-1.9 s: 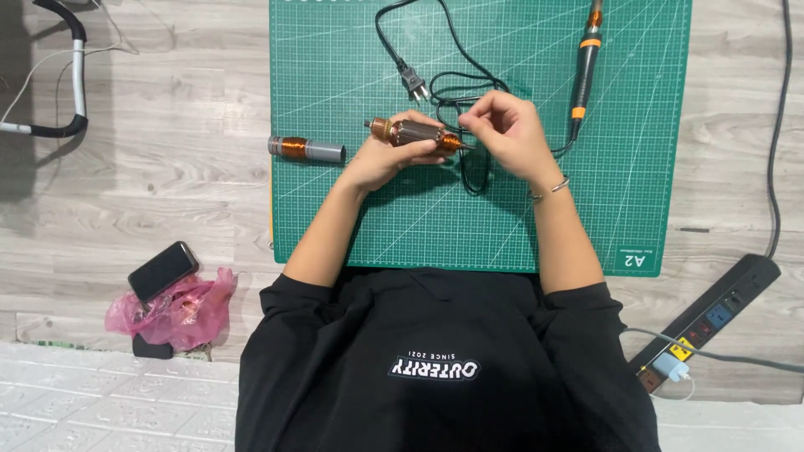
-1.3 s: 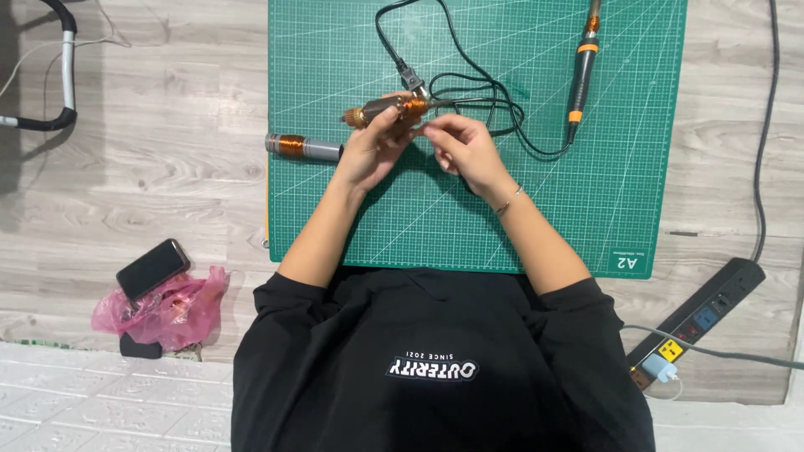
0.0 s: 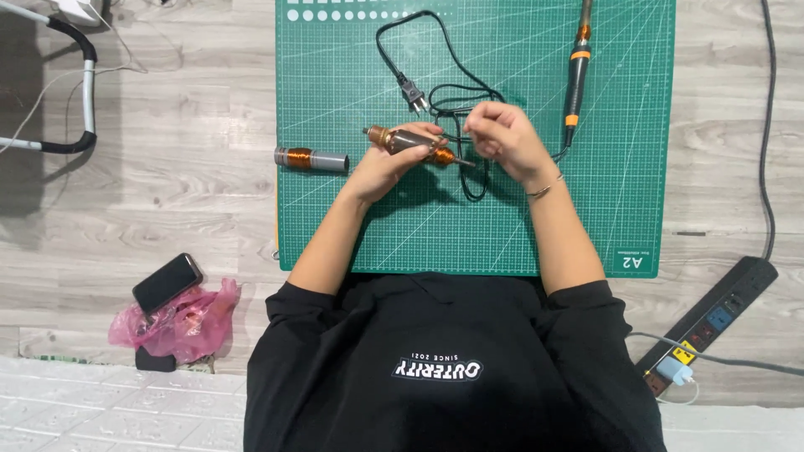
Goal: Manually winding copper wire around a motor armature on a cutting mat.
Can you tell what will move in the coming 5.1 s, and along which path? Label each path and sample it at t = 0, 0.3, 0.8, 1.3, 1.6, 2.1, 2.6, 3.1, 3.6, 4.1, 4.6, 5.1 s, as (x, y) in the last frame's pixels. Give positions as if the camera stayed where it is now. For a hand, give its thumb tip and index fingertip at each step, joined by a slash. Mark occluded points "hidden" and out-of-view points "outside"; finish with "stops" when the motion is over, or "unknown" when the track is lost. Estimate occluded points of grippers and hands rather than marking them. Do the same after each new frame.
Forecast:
motor armature with copper winding: (411, 143) (419, 143) (397, 128) (407, 142) (418, 150) (397, 129) (416, 155) (406, 133) stops
left hand: (425, 153)/(433, 144) (439, 151)/(438, 139) (413, 121)/(413, 110) (413, 140)/(431, 135) (437, 158)/(440, 146) (415, 126)/(412, 112) (428, 161)/(435, 155) (426, 129)/(423, 119) (412, 128)/(416, 116) (410, 129)/(415, 117) (417, 139)/(424, 122) (415, 140)/(421, 118)
right hand: (470, 118)/(469, 125) (463, 123)/(463, 131) (437, 145)/(436, 145) (450, 140)/(452, 148) (459, 142)/(461, 145) (441, 146)/(439, 147) (457, 148)/(457, 159) (439, 141)/(438, 139) (444, 144)/(442, 142) (446, 142)/(442, 143) (454, 148)/(452, 153) (450, 154)/(451, 158)

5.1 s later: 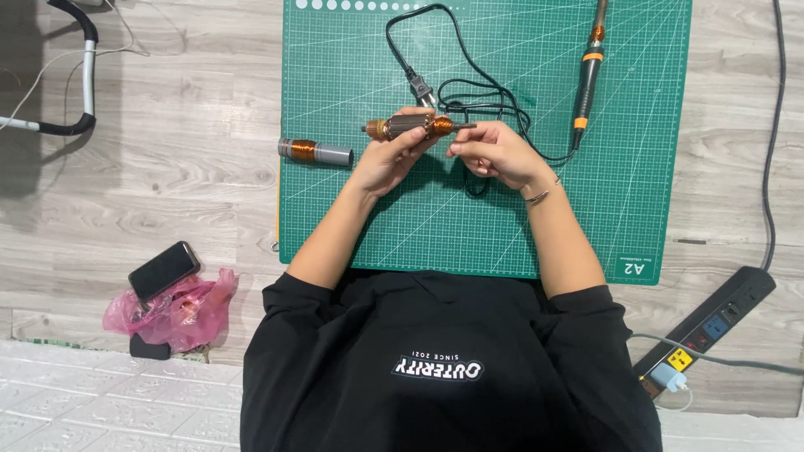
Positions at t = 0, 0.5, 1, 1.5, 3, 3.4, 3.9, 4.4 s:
motor armature with copper winding: (410, 127) (412, 133) (428, 148) (398, 120) (383, 124) (377, 133) (399, 158) (402, 153)
left hand: (421, 130)/(428, 108) (426, 142)/(429, 115) (447, 161)/(445, 142) (414, 117)/(415, 102) (408, 130)/(405, 114) (390, 137)/(407, 120) (419, 171)/(423, 159) (425, 164)/(423, 150)
right hand: (456, 146)/(457, 151) (453, 141)/(453, 142) (467, 148)/(466, 149) (436, 133)/(435, 133) (435, 134)/(440, 136) (430, 141)/(424, 142) (463, 153)/(460, 148) (443, 153)/(449, 151)

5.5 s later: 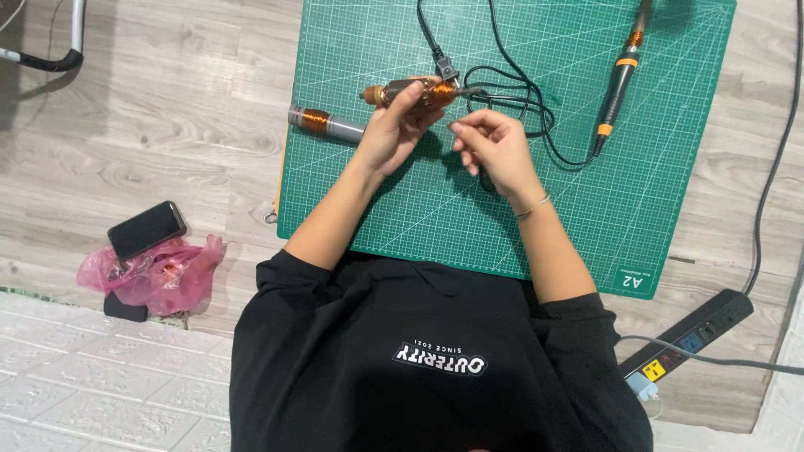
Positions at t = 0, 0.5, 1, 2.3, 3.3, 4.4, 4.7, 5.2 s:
motor armature with copper winding: (411, 94) (446, 125) (439, 122) (418, 118) (419, 103) (439, 127) (418, 104) (426, 108)
left hand: (417, 89)/(434, 79) (463, 135)/(471, 125) (467, 132)/(465, 121) (440, 132)/(446, 127) (448, 105)/(442, 83) (471, 140)/(467, 124) (445, 97)/(445, 85) (439, 101)/(454, 96)
right hand: (457, 128)/(455, 128) (514, 96)/(513, 95) (484, 114)/(480, 111) (480, 123)/(481, 119) (465, 122)/(464, 115) (487, 138)/(491, 138) (464, 123)/(462, 124) (466, 125)/(462, 124)

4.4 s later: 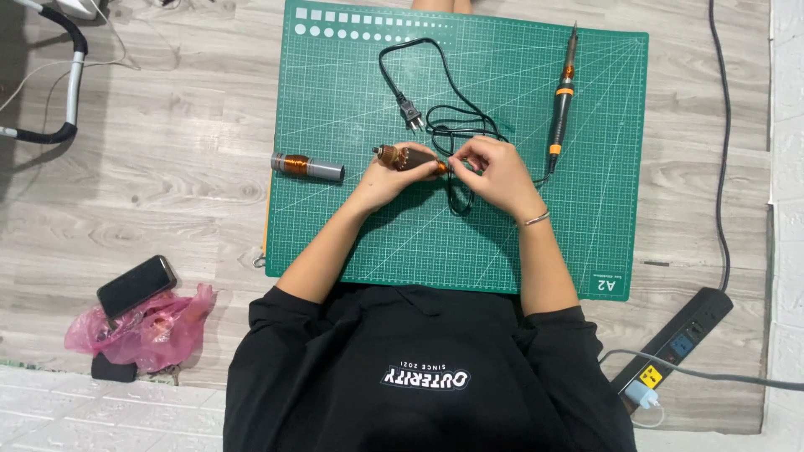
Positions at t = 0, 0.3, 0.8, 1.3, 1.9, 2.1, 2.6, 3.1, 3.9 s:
motor armature with copper winding: (412, 159) (391, 141) (399, 144) (414, 165) (391, 142) (399, 150) (414, 166) (390, 144) (422, 174)
left hand: (441, 167)/(437, 155) (413, 133)/(413, 124) (409, 137)/(423, 132) (438, 171)/(435, 162) (404, 131)/(410, 127) (409, 141)/(423, 142) (444, 177)/(438, 167) (409, 138)/(412, 131) (448, 187)/(449, 177)
right hand: (455, 164)/(458, 164) (433, 154)/(431, 155) (436, 156)/(433, 156) (452, 164)/(453, 166) (431, 158)/(430, 161) (444, 159)/(442, 160) (454, 170)/(454, 169) (429, 162)/(428, 162) (460, 179)/(463, 182)

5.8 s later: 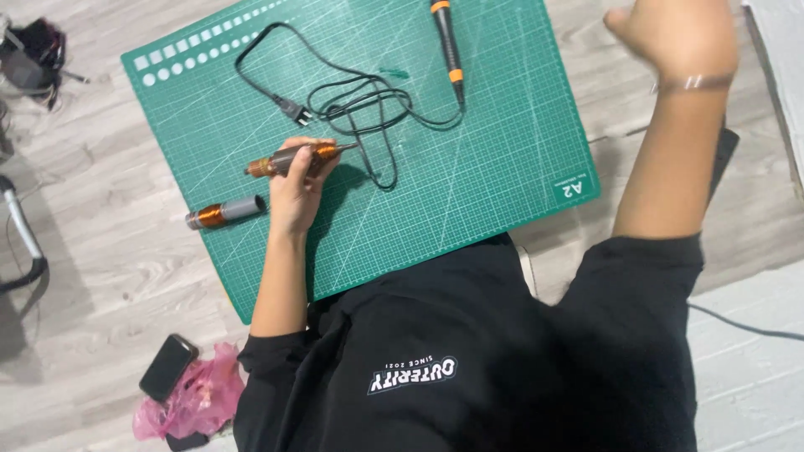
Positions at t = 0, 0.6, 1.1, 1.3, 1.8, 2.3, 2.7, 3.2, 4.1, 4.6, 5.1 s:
motor armature with copper winding: (293, 159) (308, 169) (293, 160) (292, 158) (313, 165) (311, 165) (286, 159) (282, 157) (316, 168) (308, 163) (294, 162)
left hand: (304, 149)/(311, 142) (340, 155)/(330, 144) (308, 145)/(306, 132) (298, 143)/(305, 133) (327, 161)/(337, 148) (331, 157)/(336, 149) (303, 149)/(304, 136) (291, 148)/(301, 135) (335, 161)/(340, 153) (331, 152)/(331, 147) (314, 147)/(317, 140)
right hand: (598, 11)/outside (355, 148)/(356, 143) (335, 154)/(326, 155) (336, 155)/(329, 155) (354, 156)/(349, 155) (344, 144)/(349, 143) (331, 154)/(326, 154) (343, 157)/(332, 153) (345, 147)/(347, 147) (340, 149)/(345, 150) (329, 155)/(332, 158)

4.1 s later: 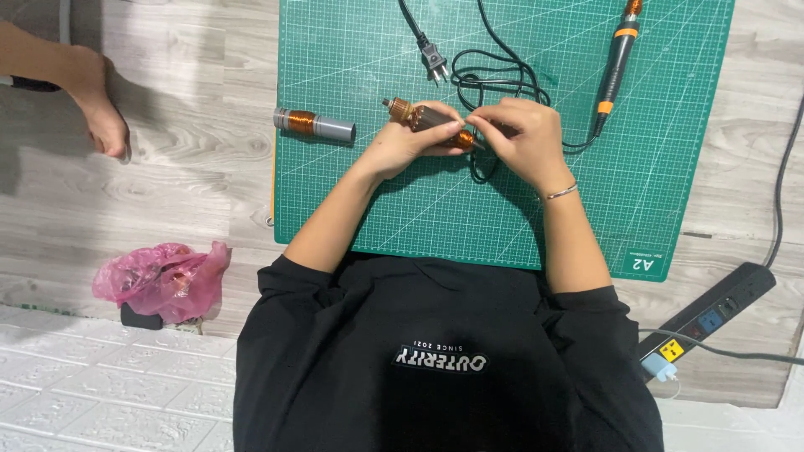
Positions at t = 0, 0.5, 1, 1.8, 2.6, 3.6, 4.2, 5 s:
motor armature with copper winding: (431, 123) (424, 115) (413, 107) stops
left hand: (457, 126)/(460, 120) (456, 115)/(454, 109) (446, 102)/(446, 96) (437, 95)/(449, 95) (446, 106)/(446, 101) (422, 87)/(445, 93) (436, 100)/(443, 98) (445, 94)/(450, 86)
right hand: (474, 117)/(474, 118) (468, 117)/(470, 119) (459, 118)/(460, 123) (464, 134)/(459, 125) (473, 114)/(476, 112) (461, 128)/(454, 126) (500, 112)/(483, 106) (451, 150)/(437, 147)

